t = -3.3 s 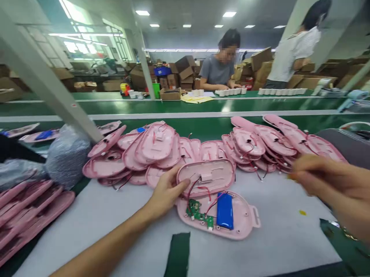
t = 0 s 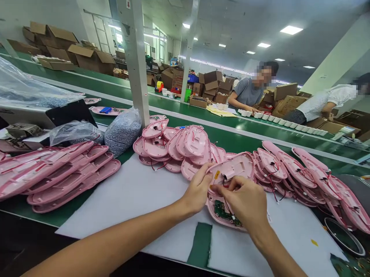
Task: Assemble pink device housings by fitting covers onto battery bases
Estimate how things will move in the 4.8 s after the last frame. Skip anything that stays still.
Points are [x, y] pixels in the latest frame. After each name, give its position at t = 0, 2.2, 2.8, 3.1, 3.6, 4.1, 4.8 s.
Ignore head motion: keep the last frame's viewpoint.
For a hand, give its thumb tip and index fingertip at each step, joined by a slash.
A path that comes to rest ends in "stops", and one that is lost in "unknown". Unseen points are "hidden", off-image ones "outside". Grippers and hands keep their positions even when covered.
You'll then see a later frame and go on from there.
pink cover with wires: [232, 172] [244, 139] stops
pink base with battery: [184, 129] [236, 196] [230, 208] [237, 213] [251, 224] [251, 225] [252, 231]
pink cover with wires: [195, 142] [195, 142] [195, 142] [196, 139] [249, 125] [301, 204] [271, 195]
left hand: [214, 175]/[221, 168] [204, 197]/[218, 189] [215, 230]/[211, 226] unknown
right hand: [216, 184]/[229, 194] [261, 195]/[260, 189] [201, 134]/[210, 138] [202, 131]/[206, 137] [245, 112]/[240, 114] [278, 176]/[267, 175] [251, 176]/[243, 174]

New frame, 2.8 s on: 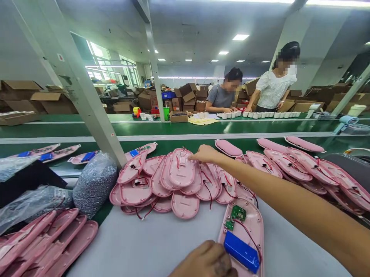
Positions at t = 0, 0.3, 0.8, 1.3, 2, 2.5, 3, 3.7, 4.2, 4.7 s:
pink base with battery: [242, 240] [250, 247] [269, 261] [271, 261] [273, 269] stops
pink cover with wires: [182, 168] [183, 165] [228, 144] [314, 227] [277, 224] [283, 227] [268, 231] [266, 218] [262, 211] [258, 206]
right hand: [188, 157]/[199, 159] [188, 153]/[195, 157] [222, 128]/[219, 131] [277, 190]/[267, 190] [251, 199]/[242, 196] [257, 199]/[248, 195] [247, 200]/[240, 199] [244, 205]/[239, 198] outside outside

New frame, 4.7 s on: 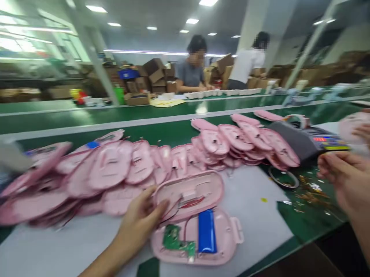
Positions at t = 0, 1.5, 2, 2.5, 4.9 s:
pink cover with wires: [188, 195] [199, 192] [190, 193] [180, 194] [178, 145]
yellow tape strip: hidden [165, 209] [164, 204] [164, 200] hidden
left hand: [168, 203]/[162, 199] [163, 214]/[166, 197] unknown
right hand: [311, 156]/[314, 156] [176, 192]/[182, 183] [334, 143]/[319, 154] [283, 169]/[282, 171] [139, 137]/[143, 137]

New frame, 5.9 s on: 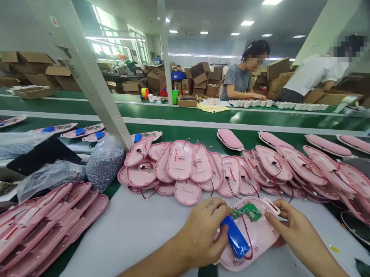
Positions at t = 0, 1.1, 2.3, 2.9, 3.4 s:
pink base with battery: [249, 231] hidden [253, 251] stops
pink cover with wires: [201, 163] [200, 164] [259, 217] [267, 198] [274, 216]
right hand: [262, 211]/[264, 213] [206, 157]/[208, 157] [269, 203]/[252, 199] [280, 188]/[268, 177] [281, 199]/[265, 193]

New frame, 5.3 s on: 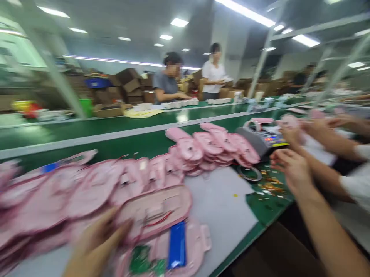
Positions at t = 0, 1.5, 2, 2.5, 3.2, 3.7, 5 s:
pink cover with wires: hidden [138, 228] [144, 218] [148, 210] [153, 204] [156, 205] [161, 152]
yellow tape strip: hidden hidden hidden [124, 219] [108, 244] [107, 251] hidden
right hand: [268, 152]/[270, 155] [158, 197]/[159, 191] [272, 143]/[266, 148] [214, 184]/[213, 184] [119, 262]/[121, 272] [122, 251]/[147, 249] [145, 155]/[151, 150]

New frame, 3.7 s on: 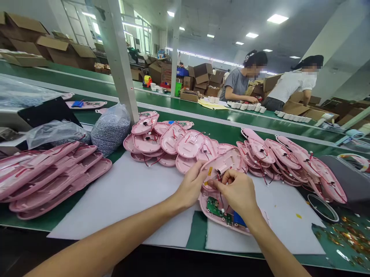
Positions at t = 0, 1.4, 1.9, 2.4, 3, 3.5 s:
pink cover with wires: [223, 169] [221, 137] [228, 131] stops
pink base with battery: [179, 124] [179, 124] [181, 118] [227, 194] [226, 204] [226, 198]
pink cover with wires: [190, 144] [190, 144] [190, 144] [190, 144] [189, 144] [247, 179]
right hand: [210, 178]/[226, 187] [214, 132]/[219, 130] [191, 112]/[194, 114] [205, 181]/[203, 184] [202, 136]/[204, 138] [240, 163]/[234, 164]

